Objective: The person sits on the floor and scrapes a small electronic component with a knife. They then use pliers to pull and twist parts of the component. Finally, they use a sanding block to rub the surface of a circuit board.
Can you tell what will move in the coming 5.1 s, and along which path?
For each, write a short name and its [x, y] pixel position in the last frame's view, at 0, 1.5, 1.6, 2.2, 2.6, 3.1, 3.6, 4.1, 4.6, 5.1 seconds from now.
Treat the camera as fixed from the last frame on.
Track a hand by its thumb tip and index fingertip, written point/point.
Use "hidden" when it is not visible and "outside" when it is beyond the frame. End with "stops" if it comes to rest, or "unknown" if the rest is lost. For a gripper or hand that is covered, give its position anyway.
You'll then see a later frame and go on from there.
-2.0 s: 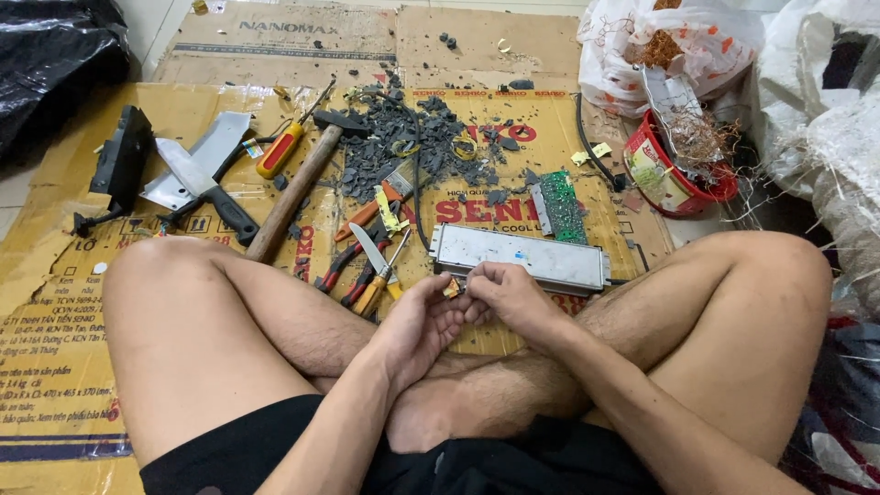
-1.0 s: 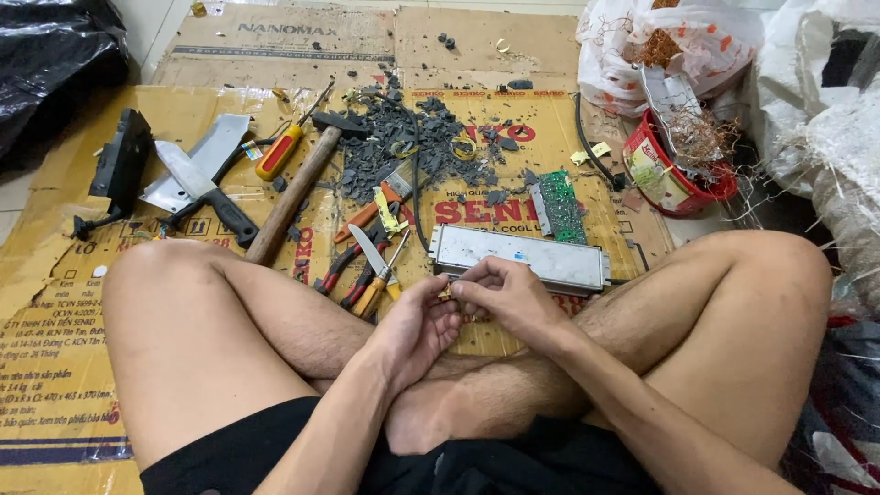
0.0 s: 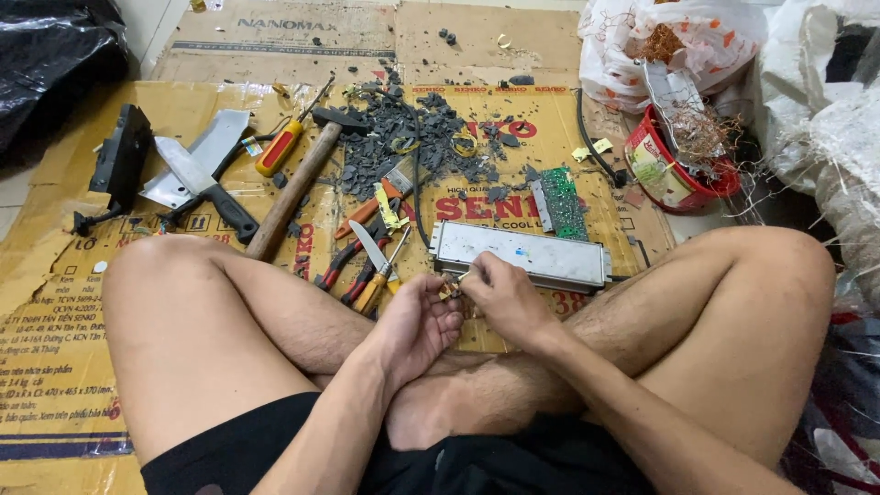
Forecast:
small copper-wound component: [448, 290] [447, 287] [444, 288] [433, 285] [410, 281] [430, 292] [444, 293] [486, 247] [481, 250] [493, 244]
strip of yellow tape: [462, 278] [458, 277] [458, 276] [470, 270] [480, 244] [489, 185] stops
red and black pliers: [352, 267] [352, 267] [352, 267] [352, 267] [352, 267] [352, 267] [352, 267] [352, 267] [353, 256] [353, 247]
yellow-handled knife: [380, 260] [380, 260] [380, 260] [380, 260] [380, 260] [380, 260] [380, 260] [380, 260] [397, 293] [391, 280]
left hand: [444, 277]/[439, 293] [440, 275]/[441, 283] [435, 275]/[442, 282] [416, 279]/[442, 286] [398, 277]/[416, 279] [427, 275]/[442, 290] [435, 266]/[480, 301] [449, 276]/[462, 289] [396, 278]/[383, 260] [358, 251]/[344, 237]
right hand: [471, 277]/[472, 288] [471, 266]/[466, 278] [471, 264]/[466, 277] [484, 254]/[478, 266] [503, 236]/[500, 241] [448, 290]/[442, 271] [440, 303]/[446, 288] [498, 243]/[463, 245] [499, 254]/[484, 247] [510, 253]/[500, 240]

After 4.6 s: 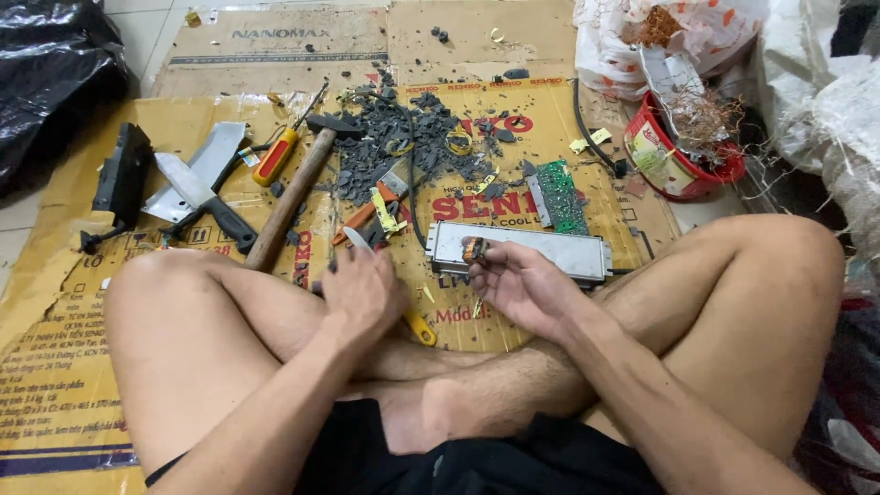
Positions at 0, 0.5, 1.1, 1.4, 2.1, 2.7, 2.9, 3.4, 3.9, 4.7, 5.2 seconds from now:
small copper-wound component: [474, 250] [496, 238] [546, 225] [548, 224] [547, 217] [556, 218] [556, 218] [527, 246] [498, 270] [502, 230] [501, 229]
red and black pliers: [347, 260] [348, 252] [308, 193] [335, 195] [455, 228] [480, 249] [478, 248] [453, 255] [440, 272] [433, 272] [473, 234]
yellow-handled knife: [395, 296] [389, 282] [371, 227] [386, 234] [381, 228] stops
left hand: [393, 281]/[380, 263] [355, 255]/[341, 241] [311, 202]/[260, 182] [330, 204]/[317, 226] [429, 297]/[437, 247] [446, 303]/[456, 241] [447, 299]/[453, 239] [425, 277]/[436, 220] [405, 296]/[428, 244] [409, 283]/[404, 283] [464, 273]/[466, 248]
right hand: [492, 253]/[478, 247] [503, 252]/[493, 239] [517, 245]/[510, 239] [519, 240]/[511, 235] [521, 233]/[524, 217] [531, 233]/[540, 225] [522, 232]/[532, 224] [494, 241]/[488, 246] [471, 265]/[475, 269] [491, 254]/[491, 222] [506, 261]/[508, 220]

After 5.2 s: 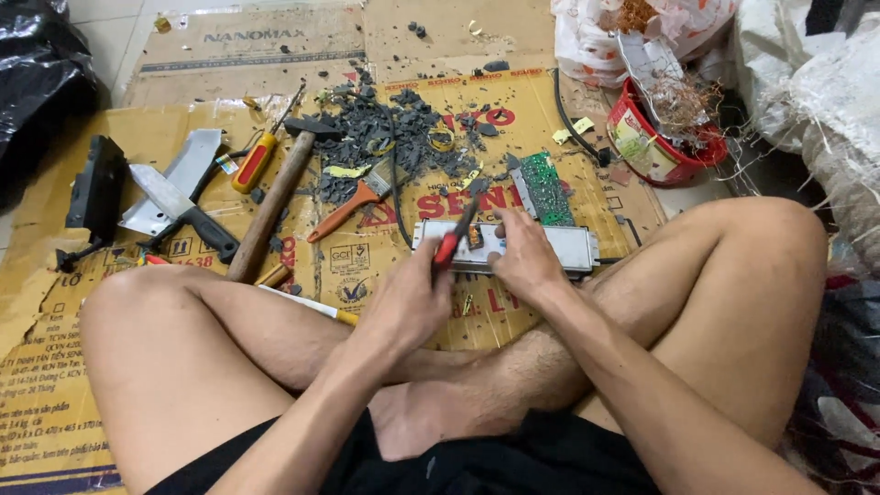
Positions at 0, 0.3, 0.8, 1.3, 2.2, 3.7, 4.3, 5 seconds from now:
red and black pliers: [455, 234] [449, 259] [453, 217] [427, 189] [367, 246] stops
silver metal case with black cable: [506, 246] [506, 246] [506, 246] [506, 246] [506, 246] [506, 246] [506, 246] [557, 198]
green and yellow circuit board: [545, 190] [545, 190] [545, 190] [545, 190] [545, 190] [568, 144] [449, 285] [440, 293]
left hand: [449, 274]/[450, 248] [438, 289]/[436, 294] [445, 257]/[438, 259] [422, 238]/[418, 232] [349, 296]/[344, 299] [438, 324]/[432, 323] [390, 254]/[397, 276] [398, 266]/[398, 269]
right hand: [493, 257]/[493, 215] [512, 251]/[503, 227] [510, 246]/[502, 219] [499, 253]/[502, 225] [484, 216]/[486, 195] [529, 163]/[575, 149] [439, 257]/[426, 268] [523, 208]/[547, 178]

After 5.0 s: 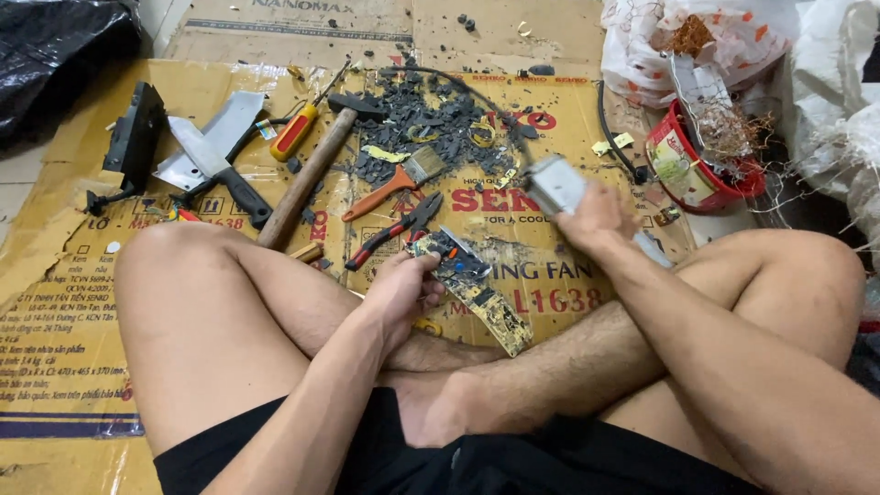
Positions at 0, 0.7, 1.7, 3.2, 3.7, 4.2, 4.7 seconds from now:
yellow-handled knife: [424, 325] hidden [360, 280] [306, 208] [304, 216] [301, 227] [301, 227]
amber-handled screwdriver: [308, 254] [308, 254] [308, 254] hidden hidden [458, 276] hidden
silver metal case with black cable: [594, 213] [617, 222] stops
green and yellow circuit board: [472, 289] [509, 268] [502, 283] [501, 287] [498, 290] [494, 291] [491, 292]
left hand: [437, 256]/[435, 259] [426, 304]/[402, 301] [432, 266]/[415, 281] [328, 227]/[319, 243] [379, 189]/[365, 187] [446, 288]/[439, 294] [459, 268]/[457, 283]
right hand: [559, 218]/[585, 193] [502, 243]/[515, 237] [478, 241]/[502, 241] [474, 247]/[480, 222] [477, 234]/[490, 230] [486, 254]/[502, 259] [479, 264]/[501, 269]

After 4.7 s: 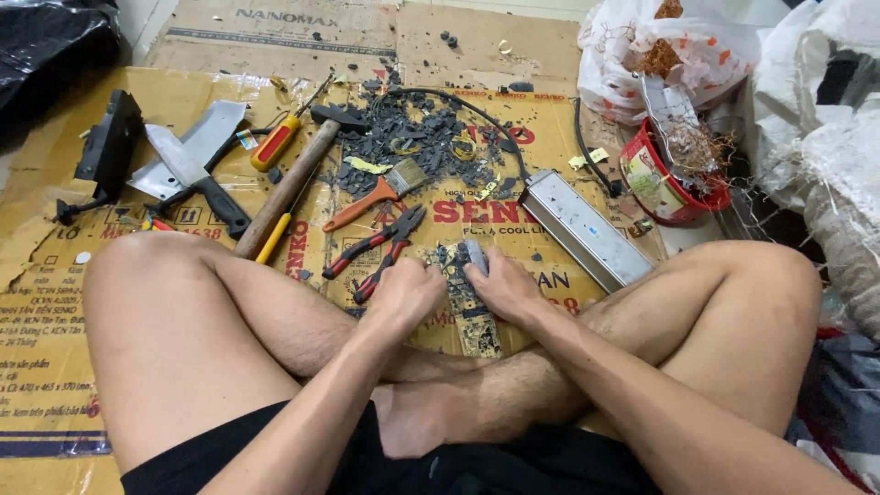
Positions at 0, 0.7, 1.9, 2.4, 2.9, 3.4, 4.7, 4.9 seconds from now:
left hand: [437, 276]/[436, 291] [466, 276]/[456, 277] [462, 287]/[455, 298] [457, 273]/[455, 287] [462, 272]/[460, 290] [468, 275]/[462, 286] [438, 295]/[446, 295] [436, 290]/[441, 292]

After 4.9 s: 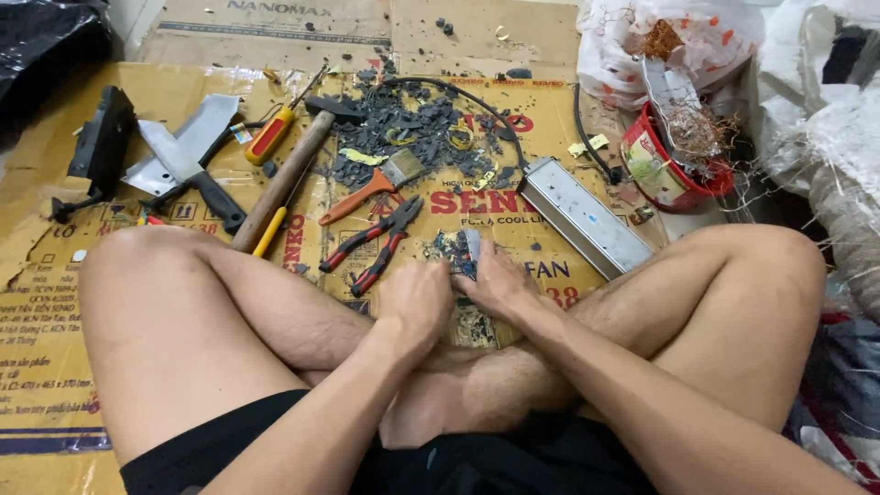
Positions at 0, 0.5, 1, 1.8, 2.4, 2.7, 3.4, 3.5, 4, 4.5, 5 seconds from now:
amber-handled screwdriver: hidden hidden hidden hidden [415, 267] [422, 258] [439, 259] [441, 256] [435, 254] [430, 251] [425, 249]
left hand: [436, 282]/[441, 285] [442, 269]/[441, 277] [446, 280]/[447, 293] [440, 268]/[446, 267] [421, 276]/[424, 269] [413, 283]/[421, 275] [430, 274]/[443, 271] [430, 277]/[441, 278] [434, 277]/[433, 280] [459, 269]/[446, 282] [428, 261]/[437, 251]
right hand: [453, 276]/[479, 254] [475, 234]/[473, 262] [460, 279]/[485, 255] [448, 279]/[480, 256] [449, 277]/[475, 248] [443, 245]/[476, 232] [454, 255]/[476, 231] stops

